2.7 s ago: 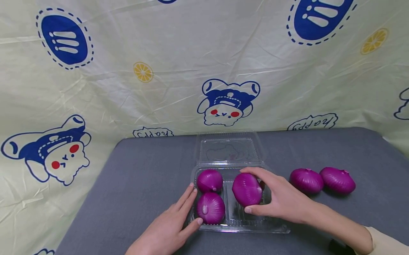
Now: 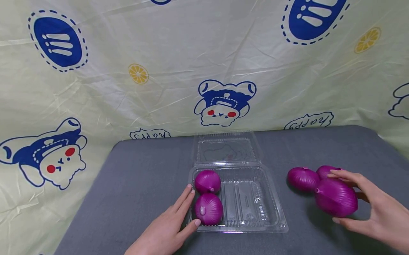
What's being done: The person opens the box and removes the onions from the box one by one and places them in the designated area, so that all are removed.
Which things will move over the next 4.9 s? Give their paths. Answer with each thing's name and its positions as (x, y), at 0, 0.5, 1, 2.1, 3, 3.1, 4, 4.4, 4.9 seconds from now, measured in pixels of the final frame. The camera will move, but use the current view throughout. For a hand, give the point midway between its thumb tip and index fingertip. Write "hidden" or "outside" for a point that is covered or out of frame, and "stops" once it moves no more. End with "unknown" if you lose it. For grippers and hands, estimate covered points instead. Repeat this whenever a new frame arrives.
purple onion: (336, 198) (351, 198) (370, 194) (370, 181) (362, 177) stops
right hand: (333, 194) (345, 198) (362, 191) (370, 177) (365, 174) (365, 174) (347, 168) (321, 177) (285, 190)

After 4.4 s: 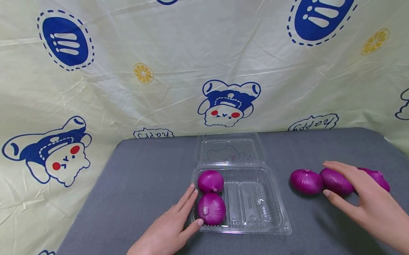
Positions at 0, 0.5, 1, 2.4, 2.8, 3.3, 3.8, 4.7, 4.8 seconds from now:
right hand: (326, 179) (289, 192) (259, 212) (223, 204) (219, 204) (217, 199) (217, 204) (220, 195) (221, 193)

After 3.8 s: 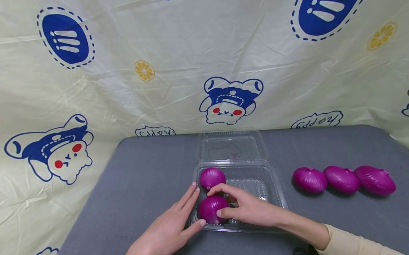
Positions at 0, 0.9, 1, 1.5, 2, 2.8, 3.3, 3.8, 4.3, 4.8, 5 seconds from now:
purple onion: (214, 210) (216, 205) (217, 203) (228, 197) (255, 195) (303, 204) (323, 210) (329, 213) (330, 211) (328, 207) (329, 207)
right hand: (219, 202) (222, 194) (223, 192) (236, 186) (264, 182) (312, 190) (326, 201) (327, 209) (329, 205) stops

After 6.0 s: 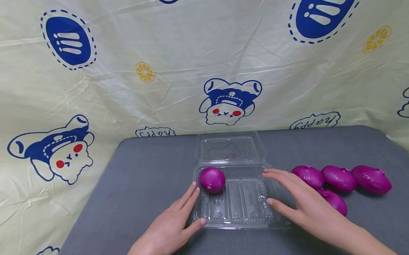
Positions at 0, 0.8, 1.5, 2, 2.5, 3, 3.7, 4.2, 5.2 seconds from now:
purple onion: (212, 180) (212, 180) (213, 191) (215, 197) (225, 195) (239, 191) (261, 190) (285, 193) (346, 200)
right hand: (269, 188) (231, 183) (220, 189) (220, 196) (227, 199) (240, 197) (262, 196) (285, 196) (345, 196)

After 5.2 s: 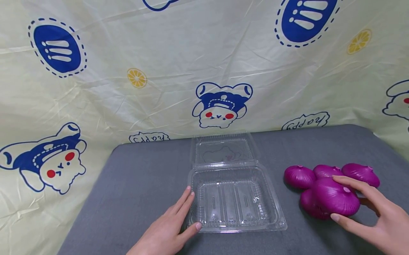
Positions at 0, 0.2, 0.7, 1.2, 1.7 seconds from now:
purple onion: (336, 198) (344, 198) (359, 202) (360, 206) (354, 204)
right hand: (335, 194) (344, 193) (357, 196) (361, 200) (355, 198)

